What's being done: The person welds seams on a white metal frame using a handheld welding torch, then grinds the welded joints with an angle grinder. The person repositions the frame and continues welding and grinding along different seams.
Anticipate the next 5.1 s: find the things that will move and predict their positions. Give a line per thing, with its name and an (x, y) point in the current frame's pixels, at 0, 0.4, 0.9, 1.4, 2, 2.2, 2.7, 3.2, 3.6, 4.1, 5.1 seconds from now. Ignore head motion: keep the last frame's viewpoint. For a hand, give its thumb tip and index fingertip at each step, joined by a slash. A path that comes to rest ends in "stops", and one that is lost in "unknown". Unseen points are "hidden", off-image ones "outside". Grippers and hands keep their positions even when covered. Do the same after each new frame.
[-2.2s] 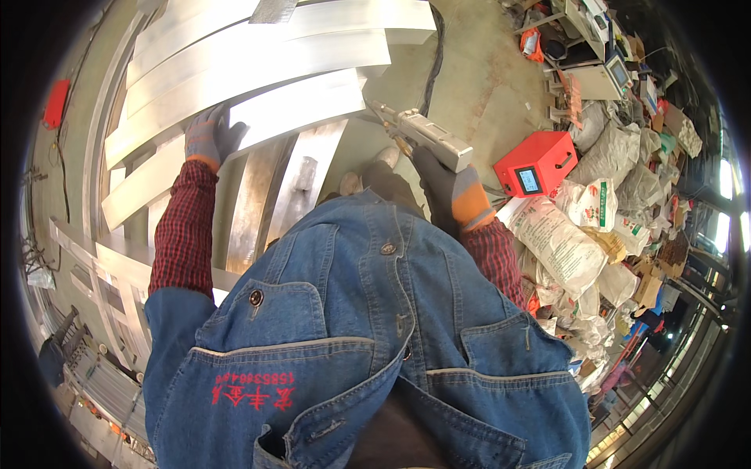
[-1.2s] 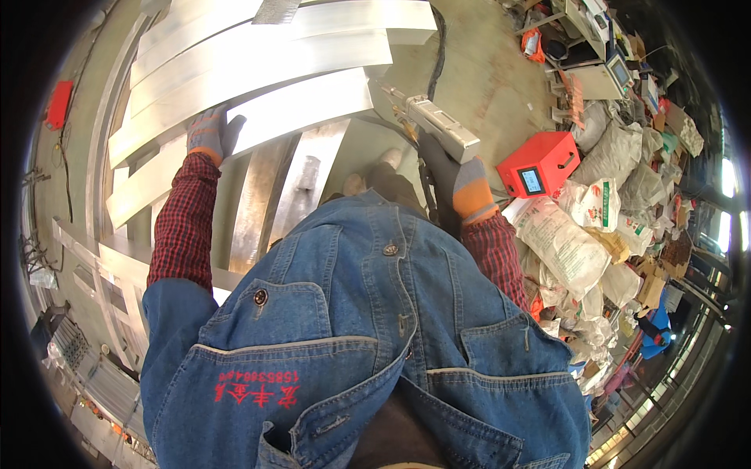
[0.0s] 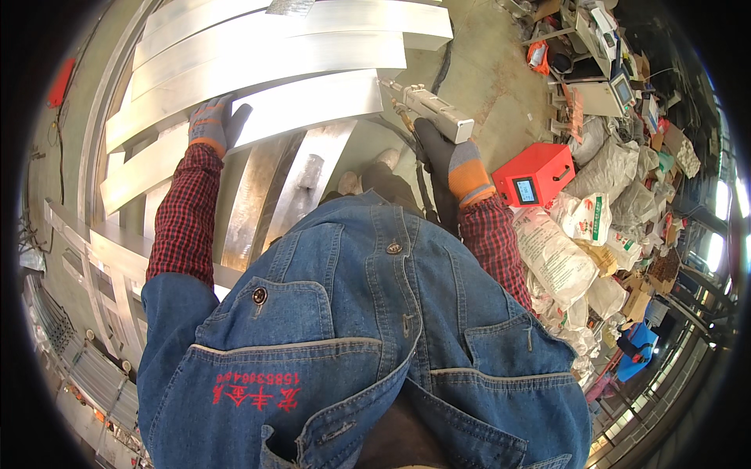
handheld welding torch: (434, 110) (434, 110) (437, 113) (438, 119) (439, 125) (440, 126) (441, 131) (441, 138) (448, 144) (456, 138) (445, 108)
left hand: (248, 107)/(230, 96) (247, 106)/(230, 97) (250, 106)/(232, 96) (251, 105)/(233, 95) (251, 104)/(234, 95) (251, 104)/(234, 95) (252, 103)/(235, 94) (248, 103)/(236, 94) (251, 137)/(236, 94) (249, 137)/(245, 104) (249, 106)/(233, 95)
right hand: (421, 127)/(420, 132) (422, 128)/(421, 134) (422, 128)/(421, 136) (424, 133)/(424, 142) (425, 137)/(425, 145) (428, 139)/(428, 145) (427, 143)/(427, 148) (432, 152)/(432, 152) (434, 157)/(436, 155) (439, 150)/(438, 149) (432, 127)/(433, 130)

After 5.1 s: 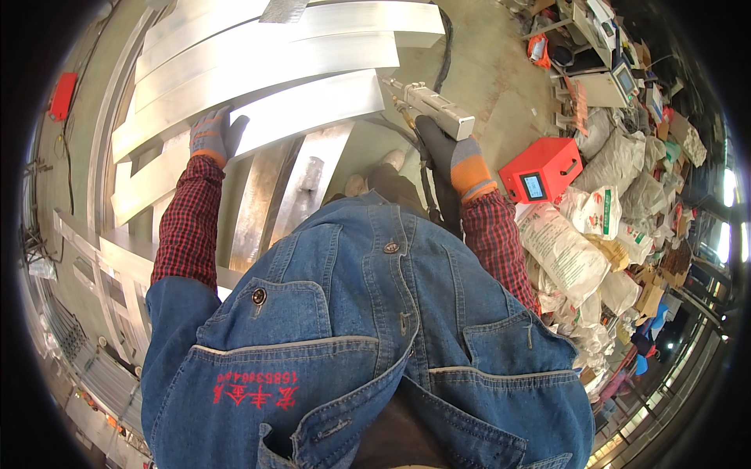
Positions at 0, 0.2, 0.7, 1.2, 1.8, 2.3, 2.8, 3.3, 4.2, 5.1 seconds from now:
handheld welding torch: (435, 108) (434, 107) (435, 105) (435, 106) (437, 111) (438, 117) stops

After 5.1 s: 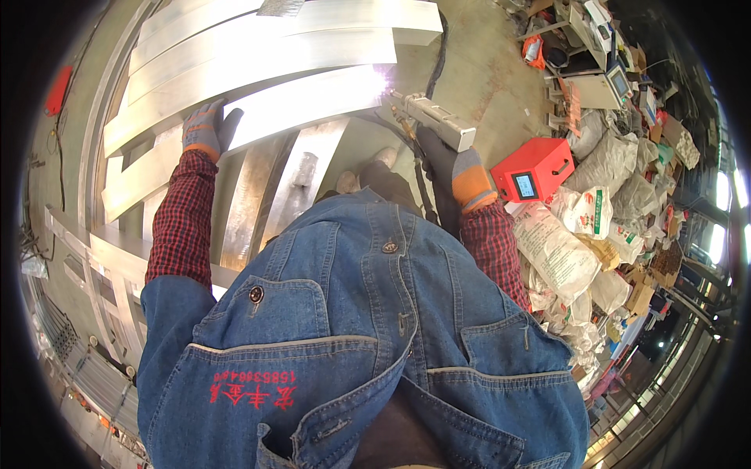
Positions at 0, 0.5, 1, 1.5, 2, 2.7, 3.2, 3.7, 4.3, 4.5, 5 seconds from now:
handheld welding torch: (437, 120) (437, 126) (438, 133) (446, 145) (468, 146) (458, 154) (452, 164) (440, 170) (469, 129) (481, 102) outside
left hand: (238, 111)/(223, 101) (235, 111)/(222, 100) (238, 110)/(222, 100) (239, 122)/(221, 93) (233, 148)/(229, 100) (240, 146)/(226, 93) (223, 136)/(226, 94) (209, 155)/(209, 107) (213, 153)/(194, 109) (233, 164)/(213, 114) (238, 151)/(224, 117)
right hand: (421, 132)/(422, 141) (425, 140)/(421, 149) (422, 144)/(423, 149) (430, 156)/(430, 157) (446, 154)/(445, 157) (435, 167)/(440, 155) (430, 177)/(436, 163) (430, 190)/(432, 177) (449, 143)/(450, 138) (456, 121)/(459, 118) outside

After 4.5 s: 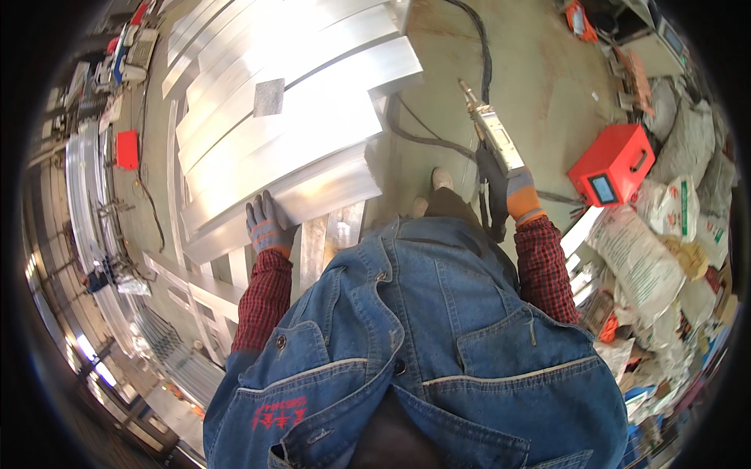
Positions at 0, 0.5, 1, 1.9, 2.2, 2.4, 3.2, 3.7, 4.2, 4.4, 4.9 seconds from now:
handheld welding torch: (496, 137) outside outside (328, 1) (326, 2) (326, 2) (326, 2) (326, 2) (326, 2) (326, 2) hidden
aluminium square tube: (282, 203) (282, 202) (265, 205) stops
aluminium square tube: (211, 291) (211, 291) (250, 319) (262, 322) (265, 326) (269, 329) (265, 324) (263, 294) (244, 321) (243, 323) (246, 307)
small square metal plate: (269, 97) (269, 97) (269, 97) (269, 97) (269, 97) (269, 97) (269, 103) (275, 121) (273, 137) (274, 135) (270, 145)
left hand: (294, 227)/(264, 194) (296, 216)/(276, 192) (334, 309)/(304, 319) (322, 316)/(307, 341) (321, 313)/(304, 333) (323, 312)/(305, 334) (326, 320)/(309, 345) (308, 274)/(294, 287) (347, 283)/(317, 250) (345, 279)/(320, 240) (341, 269)/(313, 233)
right hand: (478, 162)/(488, 152) (390, 24)/(407, 17) (324, 17)/outside (350, 37)/(368, 14) (319, 75)/(329, 36) (293, 92)/(298, 47) (281, 96)/(277, 74) (293, 122)/(292, 96) (294, 150)/(295, 111) (299, 134)/(310, 92) (286, 138)/(289, 102)

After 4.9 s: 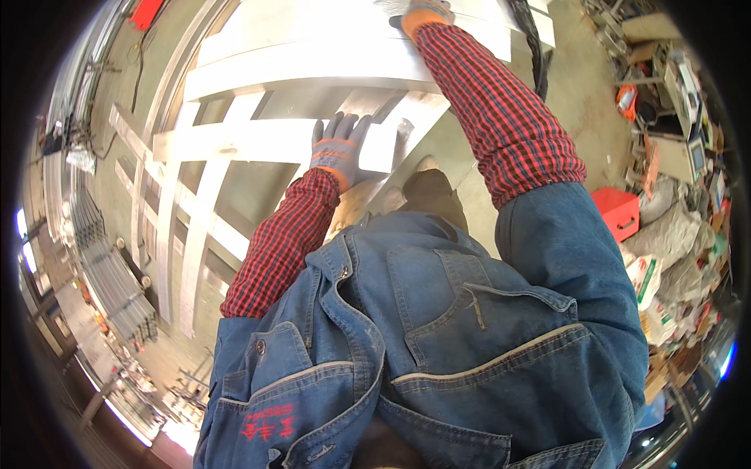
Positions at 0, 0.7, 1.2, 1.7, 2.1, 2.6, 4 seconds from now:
small square metal plate: (394, 7) (399, 50) (402, 87) (401, 139) (397, 147) stops
left hand: (372, 172)/(367, 117) (368, 172)/(360, 114) (370, 167)/(363, 111) (369, 164)/(362, 109) (372, 167)/(364, 107) (390, 171)/(377, 111) (390, 166)/(386, 117)
right hand: (393, 18)/outside (372, 61)/(390, 33) (397, 94)/(404, 83) (401, 163)/(409, 149) (378, 169)/(402, 127) (386, 160)/(399, 115) (389, 168)/(398, 128)

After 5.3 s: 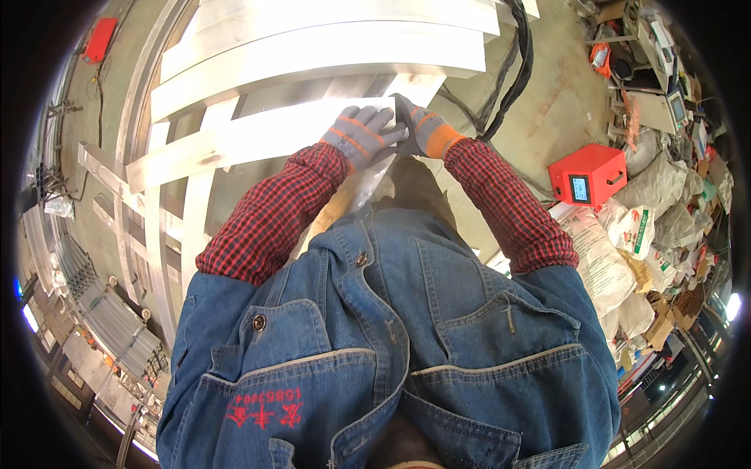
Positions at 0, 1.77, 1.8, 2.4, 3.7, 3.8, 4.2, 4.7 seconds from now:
handheld welding torch: hidden outside outside (493, 171) (461, 149) stops
right hand: (396, 144)/(392, 103) outside outside (478, 200)/(472, 190) (451, 168)/(445, 161) (450, 167)/(446, 160) (448, 168)/(442, 163) (445, 173)/(442, 163)

